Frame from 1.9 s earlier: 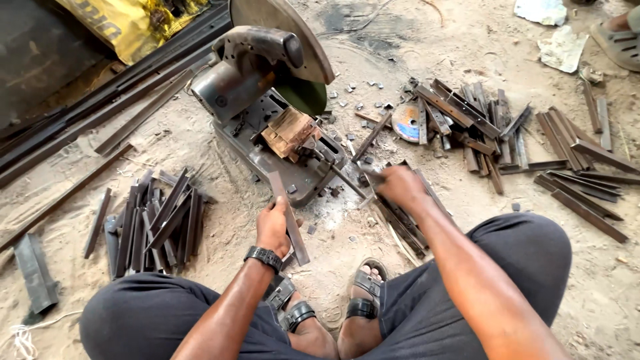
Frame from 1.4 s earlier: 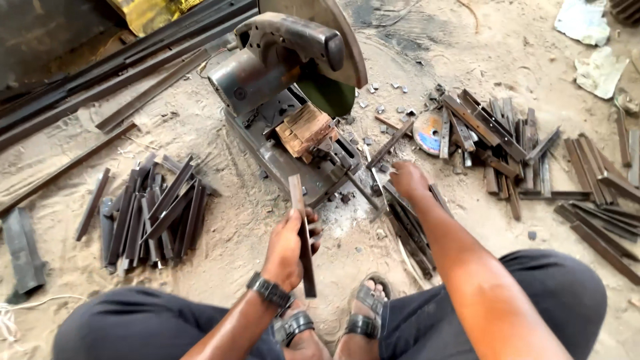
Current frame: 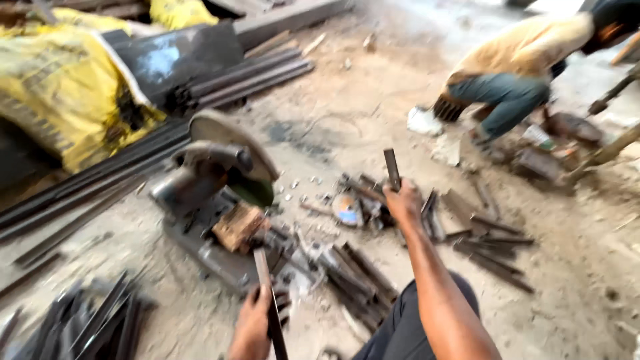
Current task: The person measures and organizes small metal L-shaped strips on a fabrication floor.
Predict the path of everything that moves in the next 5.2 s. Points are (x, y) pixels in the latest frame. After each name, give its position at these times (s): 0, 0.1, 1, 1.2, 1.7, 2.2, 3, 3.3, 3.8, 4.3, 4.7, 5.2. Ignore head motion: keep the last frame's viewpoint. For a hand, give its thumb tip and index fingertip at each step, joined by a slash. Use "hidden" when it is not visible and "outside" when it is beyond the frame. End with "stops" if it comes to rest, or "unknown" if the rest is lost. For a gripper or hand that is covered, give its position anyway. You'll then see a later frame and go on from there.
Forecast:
steel angle strip (template): (270, 305) (264, 302) (254, 293) (254, 292) (253, 290) (254, 290) (247, 300) (230, 306) (254, 310) (219, 307) (222, 324) (239, 292)
steel angle strip: (395, 185) (386, 203) (279, 286) (281, 284) (289, 279) (299, 274) (287, 282) (268, 280) (292, 276) (287, 253) (257, 303) (275, 287)
small thin marking tool: hidden hidden hidden hidden (289, 243) (268, 278) hidden hidden hidden hidden hidden hidden
left hand: (266, 286)/(274, 284) (259, 281)/(270, 281) (252, 280)/(260, 277) (253, 277)/(260, 275) (256, 276)/(258, 272) (255, 274)/(256, 271) (249, 283)/(249, 278) (227, 291)/(227, 290) (254, 302)/(253, 297) (209, 294)/(225, 290) (210, 286)/(224, 285) (241, 279)/(244, 269)
right hand: (386, 185)/(392, 184) (373, 201)/(376, 201) (297, 292)/(287, 269) (294, 291)/(286, 267) (301, 249)/(293, 239) (273, 282)/(273, 278) (262, 313)/(261, 311) (281, 302)/(273, 302) (281, 281)/(281, 286) (288, 283)/(288, 269) (282, 321)/(281, 301) (302, 295)/(292, 275)

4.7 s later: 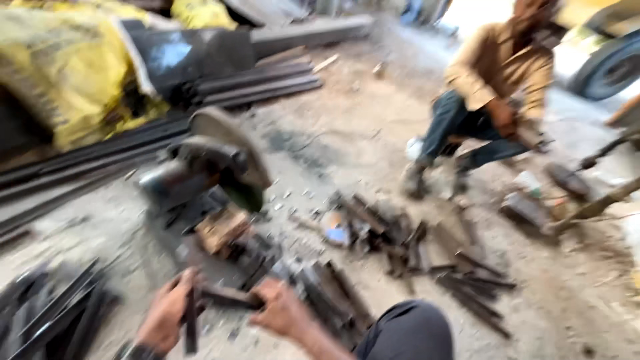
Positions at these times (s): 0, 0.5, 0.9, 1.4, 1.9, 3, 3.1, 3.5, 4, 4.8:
steel angle strip (template): (191, 312) (214, 282) (220, 283) (217, 277) (229, 284) (228, 287) (227, 292) (218, 287) (212, 293) (208, 303)
steel angle strip: (230, 297) (251, 284) (258, 283) (254, 267) (283, 265) (278, 267) (279, 270) (264, 266) (248, 280) (302, 260)
small thin marking tool: hidden hidden hidden (263, 263) (243, 274) hidden hidden hidden hidden hidden
left hand: (187, 271)/(202, 274) (218, 269)/(224, 260) (226, 267)/(235, 273) (223, 261)/(228, 263) (234, 272)/(238, 271) (232, 274)/(236, 274) (231, 276)/(235, 273) (217, 273)/(223, 271) (217, 275)/(221, 277) (207, 278)/(213, 289)
right hand: (251, 320)/(254, 299) (275, 297)/(270, 275) (282, 295)/(275, 276) (270, 268)/(266, 261) (244, 276)/(245, 270) (240, 284)/(242, 277) (240, 283)/(241, 278) (230, 297)/(234, 291) (262, 284)/(261, 262) (308, 276)/(310, 267)

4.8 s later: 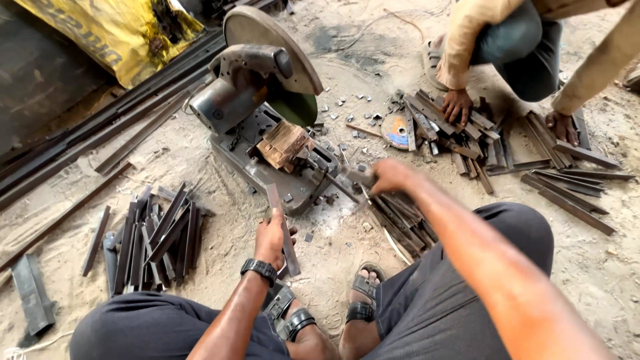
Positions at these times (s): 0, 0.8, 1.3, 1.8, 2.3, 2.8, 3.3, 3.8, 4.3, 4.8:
steel angle strip (template): (283, 230) (303, 232) (307, 232) (309, 232) (312, 234) (311, 234) (308, 234) (322, 218) (322, 209) (318, 208)
steel angle strip with holes: hidden hidden hidden hidden hidden (497, 133) (458, 108) (432, 118) (375, 162) (361, 172)
left hand: (276, 209)/(285, 217) (295, 215)/(306, 223) (298, 217)/(305, 225) (300, 218)/(306, 224) (303, 219)/(311, 229) (302, 218)/(310, 225) (301, 214)/(312, 222) (318, 205)/(325, 203) (325, 207)/(317, 194) (320, 207)/(318, 199)
right hand: (373, 194)/(374, 185) (451, 151)/(459, 142) (467, 124)/(479, 123) (447, 124)/(442, 125) (424, 138)/(429, 135) (479, 136)/(502, 142) (467, 101)/(456, 99) (441, 102)/(423, 99) (384, 149)/(369, 149) (366, 160)/(348, 161)

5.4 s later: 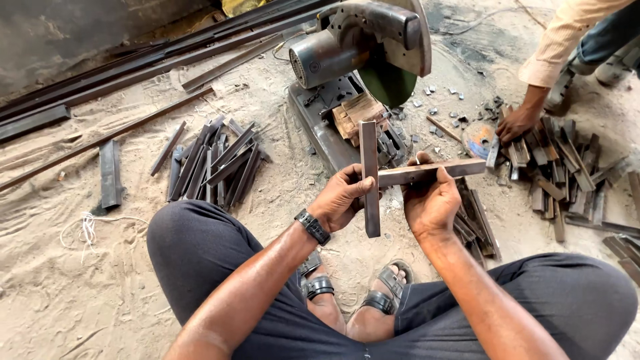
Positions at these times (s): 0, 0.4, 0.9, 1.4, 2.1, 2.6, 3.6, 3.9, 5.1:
steel angle strip (template): (370, 179) (352, 163) (365, 168) (364, 171) (362, 173) (355, 182) (357, 184) (356, 183) (353, 170)
steel angle strip with holes: (430, 172) (404, 151) (418, 151) (420, 151) (417, 152) (445, 157) (386, 183) (379, 180) (391, 164)
small thin marking tool: hidden (389, 188) (379, 172) hidden hidden hidden hidden (375, 176) hidden
left hand: (371, 181)/(372, 174) (356, 166)/(353, 156) (369, 176)/(364, 164) (368, 179)/(363, 167) (365, 179)/(359, 169) (357, 180)/(357, 166) (362, 176)/(362, 177) (363, 177)/(358, 176) (359, 165)/(355, 161)
right hand: (444, 167)/(425, 155) (394, 189)/(397, 182) (382, 177)/(383, 168) (376, 181)/(380, 176) (423, 169)/(419, 161) (435, 164)/(438, 153) (405, 193)/(391, 179) (389, 177)/(381, 167) (366, 200)/(370, 201)

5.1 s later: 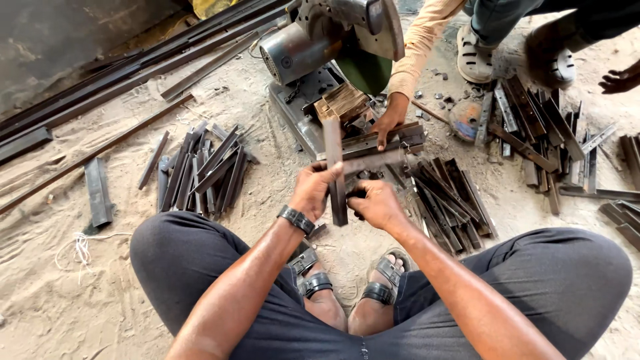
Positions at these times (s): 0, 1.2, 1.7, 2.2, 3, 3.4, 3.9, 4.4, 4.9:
steel angle strip (template): (335, 171) (168, 142) (164, 140) (157, 139) (203, 141) (234, 154) (314, 189) (328, 195) (321, 182)
steel angle strip with holes: (372, 161) (190, 89) (191, 99) (180, 98) (223, 117) (275, 125) (338, 187) (431, 189) hidden
narrow steel strip: (315, 232) (305, 241) (303, 240) (273, 221) (269, 132) stops
left hand: (340, 165)/(337, 162) (146, 125)/(151, 128) (154, 127)/(160, 128) (143, 129)/(153, 128) (195, 131)/(199, 134) (226, 140)/(233, 144) (317, 178)/(320, 181) (326, 206)/(318, 205) (321, 188)/(315, 190)
right hand: (351, 199)/(355, 200) (323, 234)/(331, 223) (318, 225)/(322, 222) (294, 200)/(296, 194) (358, 157)/(361, 155) (383, 162)/(388, 154) (355, 195)/(351, 185) (447, 196)/(446, 187) (402, 210)/(405, 206)

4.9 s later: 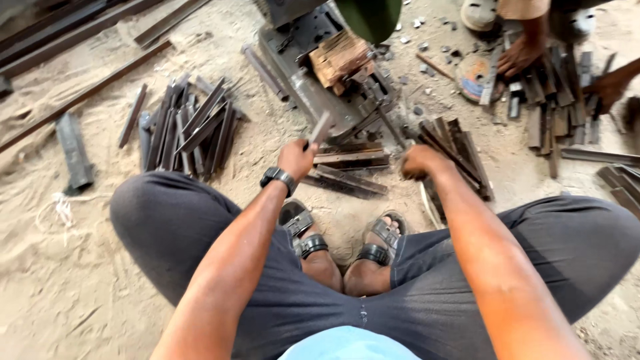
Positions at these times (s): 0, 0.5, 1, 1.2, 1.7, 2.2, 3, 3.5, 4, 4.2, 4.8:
steel angle strip (template): (316, 138) (297, 141) (296, 140) (298, 124) (322, 139) (328, 140) (335, 129) (332, 126) (334, 130) (345, 136) (326, 128)
steel angle strip with holes: (352, 180) (344, 181) (364, 159) (365, 147) (371, 156) (377, 144) (389, 107) (385, 103) (393, 104) (408, 98) (366, 126)
left hand: (316, 144)/(309, 146) (298, 131)/(298, 141) (295, 128)/(300, 137) (295, 111)/(305, 112) (320, 131)/(328, 124) (330, 127)/(330, 127) (335, 122)/(337, 114) (331, 120)/(331, 113) (331, 126)/(333, 118) (345, 130)/(348, 116) (325, 115)/(330, 109)
right hand: (397, 169)/(400, 164) (355, 189)/(357, 187) (371, 157)/(370, 158) (374, 143)/(368, 148) (381, 147)/(375, 150) (385, 137)/(381, 138) (353, 122)/(350, 116) (349, 144)/(354, 146) (386, 109)/(377, 114) (394, 97)/(392, 100) (386, 140)/(389, 121)

